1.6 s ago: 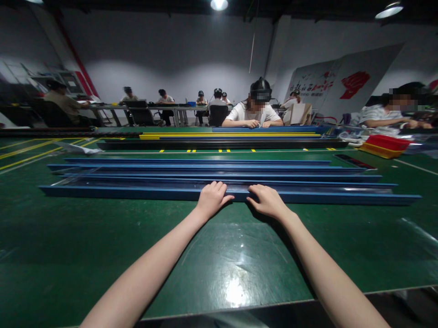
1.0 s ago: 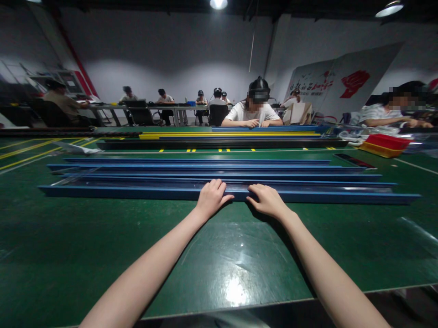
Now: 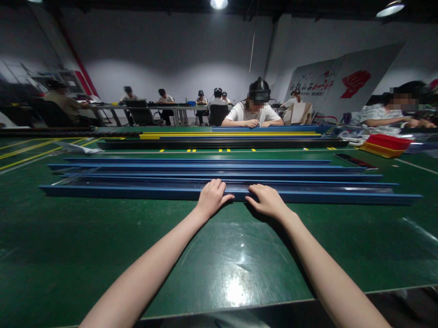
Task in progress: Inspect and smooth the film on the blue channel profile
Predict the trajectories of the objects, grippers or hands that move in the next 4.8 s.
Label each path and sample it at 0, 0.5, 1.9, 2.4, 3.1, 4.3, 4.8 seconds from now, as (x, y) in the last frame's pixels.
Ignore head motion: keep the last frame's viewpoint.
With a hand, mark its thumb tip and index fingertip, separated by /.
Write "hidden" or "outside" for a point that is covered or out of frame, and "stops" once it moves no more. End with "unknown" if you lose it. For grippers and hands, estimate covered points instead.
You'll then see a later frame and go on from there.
long blue channel profile: (233, 193) (232, 193) (247, 193) (246, 193) (259, 193) (251, 193) (252, 193)
right hand: (247, 197)/(248, 194) (244, 194)/(246, 195) (247, 196)/(252, 193) (247, 193)/(250, 194) (260, 194)/(262, 194) (248, 194)/(253, 194) (249, 194)/(248, 193)

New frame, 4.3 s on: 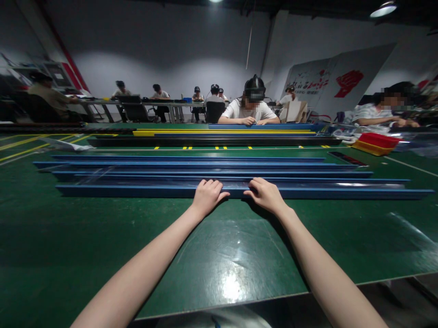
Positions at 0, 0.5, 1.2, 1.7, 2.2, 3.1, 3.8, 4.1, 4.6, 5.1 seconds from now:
long blue channel profile: (248, 190) (248, 190) (250, 191) (251, 190) (252, 191) (253, 191) stops
right hand: (245, 191)/(250, 191) (245, 192)/(245, 191) (245, 192)/(242, 188) (245, 192)/(241, 186) (245, 192)/(241, 186) (245, 192)/(245, 191) unknown

